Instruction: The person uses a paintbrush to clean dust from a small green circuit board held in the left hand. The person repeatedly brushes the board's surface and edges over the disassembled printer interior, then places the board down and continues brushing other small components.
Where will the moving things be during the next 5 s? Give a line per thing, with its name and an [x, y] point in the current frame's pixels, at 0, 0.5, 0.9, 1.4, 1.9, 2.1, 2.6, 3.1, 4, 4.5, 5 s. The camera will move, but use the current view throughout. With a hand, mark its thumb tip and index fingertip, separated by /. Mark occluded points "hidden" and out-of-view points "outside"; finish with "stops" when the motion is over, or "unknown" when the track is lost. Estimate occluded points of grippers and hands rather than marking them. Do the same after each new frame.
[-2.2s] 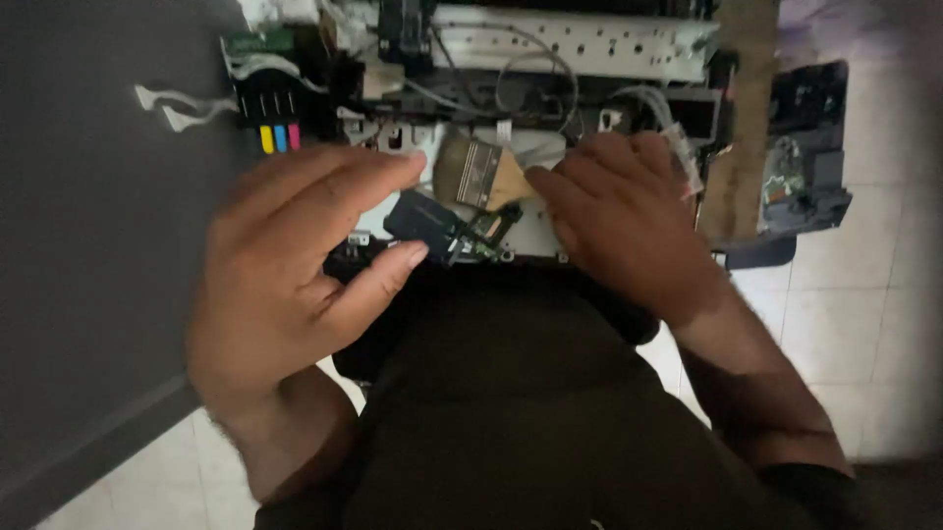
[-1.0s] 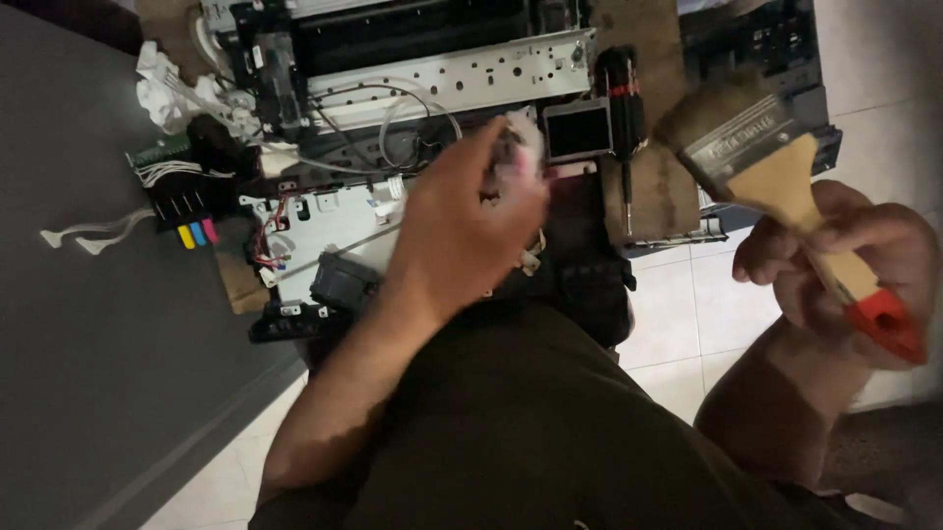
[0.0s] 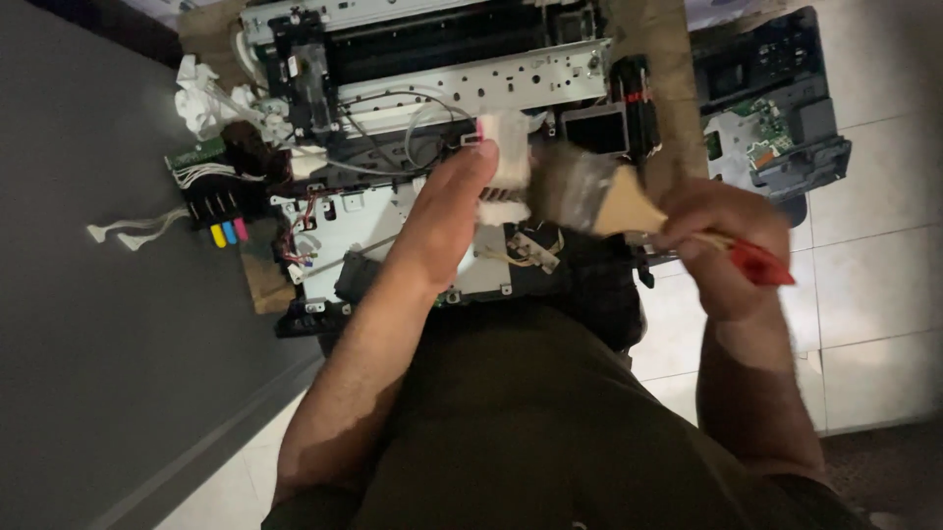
wooden paintbrush with red tip: [637, 211] [643, 271] [624, 281] [600, 282] [715, 257] [705, 255] [703, 244] [713, 234] [692, 258] [509, 291] [504, 296]
white ink damper assembly: [502, 165] [526, 158] [513, 156] [513, 156] [544, 179] [565, 206] [557, 209] [552, 216] stops
small green circuit board: [429, 279] [429, 279] [429, 279] [429, 279] [429, 279] [429, 279] [429, 279] [441, 256] [434, 232] stops
left hand: [482, 147]/[513, 143] [523, 145]/[552, 156] [501, 146]/[535, 151] [512, 143]/[544, 146] [587, 219]/[534, 135] [605, 237]/[527, 143] [588, 266]/[507, 165] [460, 321]/[423, 262] [418, 257]/[446, 237] [384, 223]/[439, 196] [395, 229]/[455, 200]
right hand: [681, 237]/[663, 247] [681, 301]/[664, 324] [651, 345]/[640, 339] [620, 338]/[613, 331] [734, 313]/[725, 294] [720, 311]/[714, 299] [717, 297]/[716, 280] [742, 282]/[733, 278] [742, 317]/[735, 308] [544, 345]/[530, 342] [540, 357]/[524, 349]

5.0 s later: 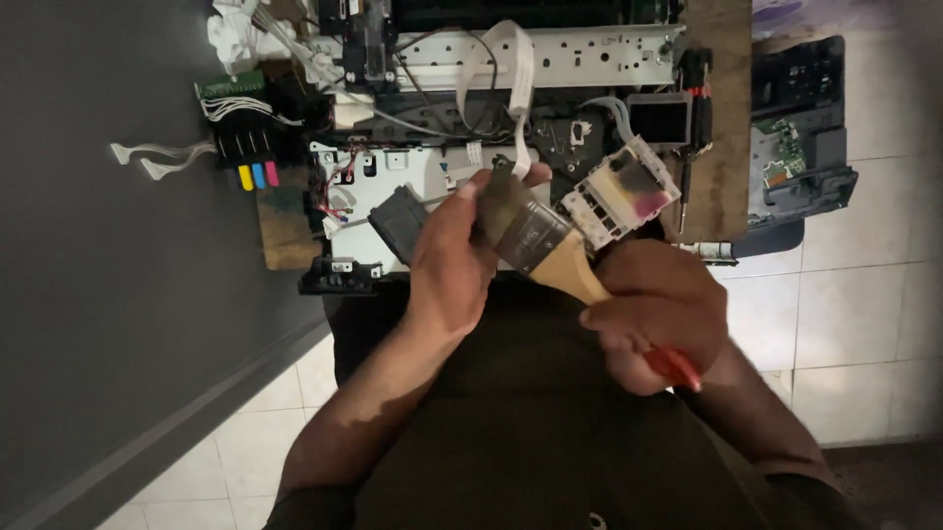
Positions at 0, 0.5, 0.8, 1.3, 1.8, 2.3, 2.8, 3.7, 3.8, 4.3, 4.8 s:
wooden paintbrush with red tip: [572, 269] [579, 268] [571, 283] [563, 309] [570, 312] [565, 305] [578, 307] [602, 304] [621, 296] [590, 306] [583, 305]
small green circuit board: [498, 191] [497, 195] [490, 206] [481, 218] [489, 221] [492, 217] [502, 218] [518, 217] [521, 237] [509, 232] [511, 228]
left hand: [463, 187]/[527, 164] [463, 192]/[532, 184] [460, 196]/[532, 198] [443, 218]/[522, 192] [455, 218]/[532, 201] [461, 214]/[540, 209] [470, 213]/[544, 207] [482, 208]/[555, 208] [490, 221]/[552, 232] [475, 225]/[548, 219] [479, 222]/[551, 225]
right hand: [607, 335]/[586, 326] [616, 320]/[604, 320] [605, 325]/[593, 337] [593, 363]/[577, 356] [606, 369]/[592, 363] [599, 359]/[582, 356] [620, 391]/[600, 361] [638, 355]/[624, 356] [652, 342]/[638, 352] [625, 356]/[613, 364] [616, 351]/[605, 361]

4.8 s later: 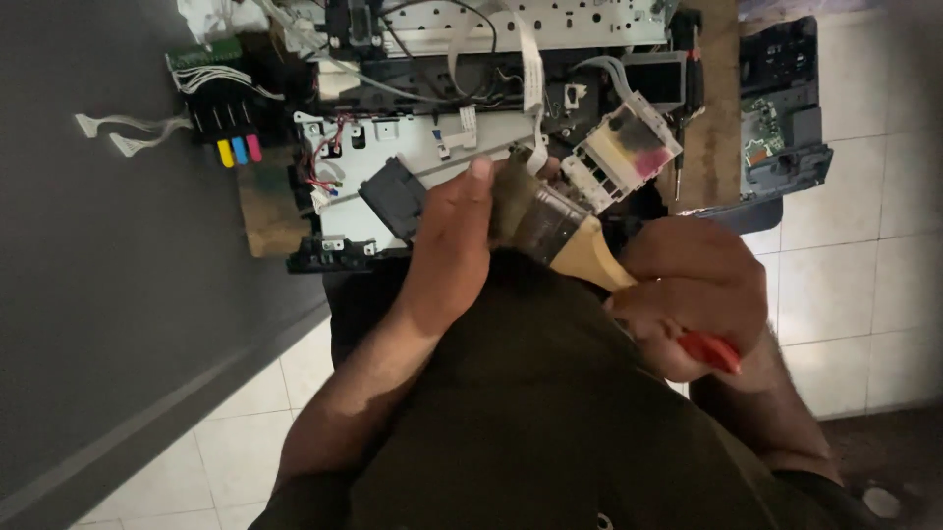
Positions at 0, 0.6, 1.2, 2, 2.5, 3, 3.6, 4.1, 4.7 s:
wooden paintbrush with red tip: [595, 255] [608, 251] [634, 220] [622, 239] [639, 208] [635, 211] [602, 252] stops
left hand: [485, 166]/[556, 176] [489, 166]/[559, 182] [486, 170]/[565, 185] [485, 172]/[555, 195] [483, 169]/[548, 202] [491, 174]/[558, 181] [485, 165]/[557, 178] [482, 162]/[550, 151] [485, 164]/[558, 158]
right hand: [634, 298]/[620, 313] [663, 297]/[639, 302] [668, 280]/[656, 278] [671, 285]/[652, 286] [683, 276]/[658, 275] [676, 276]/[654, 277] [663, 293]/[639, 295] [652, 302]/[659, 324] [658, 289]/[640, 297]

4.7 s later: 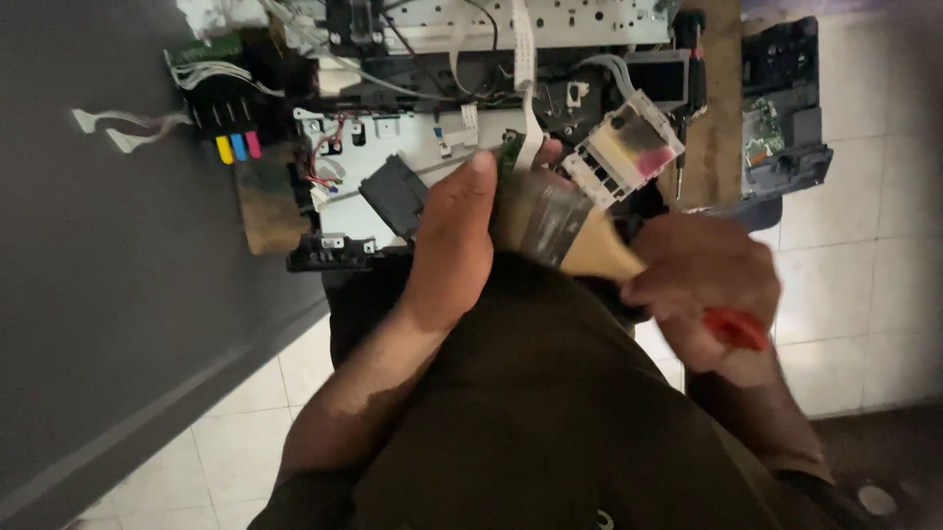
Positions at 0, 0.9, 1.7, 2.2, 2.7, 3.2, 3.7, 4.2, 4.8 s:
wooden paintbrush with red tip: [604, 250] [624, 212] [652, 217] [618, 251] [736, 216] [633, 220] [651, 212] [668, 203] [669, 205]
small green circuit board: [511, 162] [514, 177] [510, 164] [519, 159] [542, 194] [527, 188] [540, 185] stops
left hand: [485, 162]/[558, 156] [486, 162]/[561, 169] [486, 158]/[540, 147] [506, 161]/[553, 139] [535, 190]/[556, 170] [528, 227]/[557, 136] [541, 224]/[551, 127] [541, 226]/[552, 134] [544, 230]/[544, 135]
right hand: [659, 289]/[640, 296] [666, 274]/[641, 273] [700, 276]/[677, 267] [666, 296]/[645, 291] [795, 269]/[774, 258] [673, 277]/[657, 269] [696, 267]/[683, 264] [715, 253]/[709, 264] [698, 268]/[690, 272]

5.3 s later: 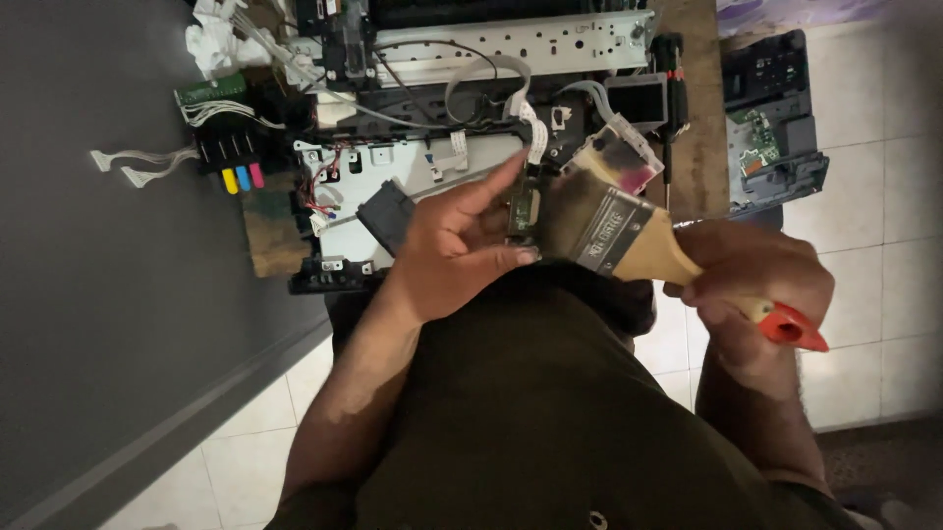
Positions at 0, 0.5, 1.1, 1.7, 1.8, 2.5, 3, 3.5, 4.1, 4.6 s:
wooden paintbrush with red tip: [660, 253] [650, 248] [647, 252] [647, 226] [630, 249] [652, 253] [649, 254] [698, 238] [684, 220] [688, 229]
left hand: [533, 254]/[520, 155] [533, 247]/[513, 138] [535, 246]/[519, 144] [523, 232]/[512, 136] [521, 233]/[519, 139] [533, 246]/[519, 130] [534, 251]/[535, 148] [541, 252]/[532, 162] [536, 244]/[517, 153] [546, 245]/[514, 127]
right hand: [697, 292]/[686, 299] [690, 293]/[678, 297] [697, 302]/[678, 307] [675, 282]/[669, 289] [662, 297]/[659, 306] [684, 291]/[674, 300] [703, 290]/[691, 299] [723, 277]/[720, 280] [741, 277]/[717, 266] [744, 277]/[719, 262]

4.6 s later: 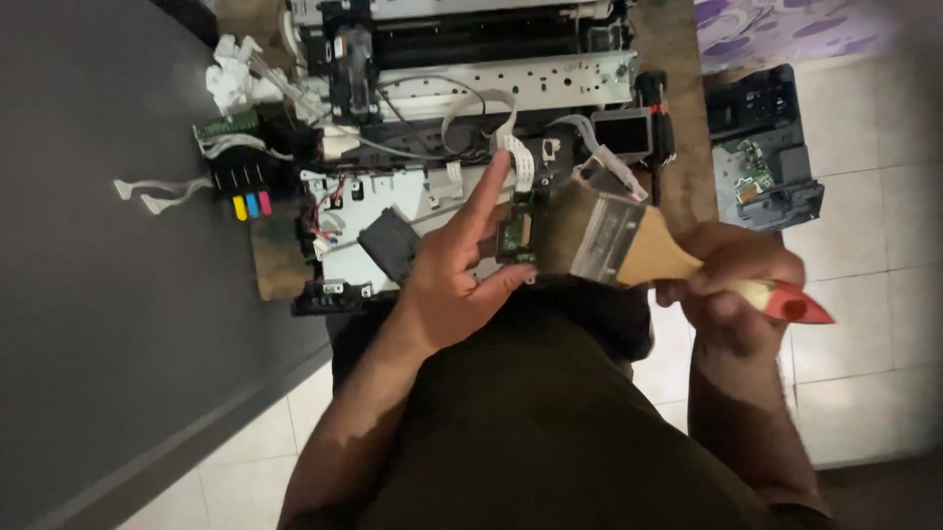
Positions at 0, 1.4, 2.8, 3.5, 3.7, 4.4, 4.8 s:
wooden paintbrush with red tip: [663, 253] [651, 241] [623, 281] [641, 264] [654, 251] [608, 262] [616, 263]
small green circuit board: [516, 233] [515, 227] [510, 225] [506, 210] [497, 191] [493, 201] [497, 206]
left hand: [531, 268]/[497, 158] [524, 266]/[513, 175] [521, 251]/[492, 183] [526, 236]/[471, 169] [521, 231]/[483, 171] [508, 228]/[465, 166] [510, 227]/[460, 181]
right hand: [715, 299]/[693, 285] [697, 270]/[684, 255] [631, 305]/[652, 300] [654, 300]/[656, 304] [662, 286]/[674, 272] [617, 296]/[626, 273] [642, 305]/[636, 287]

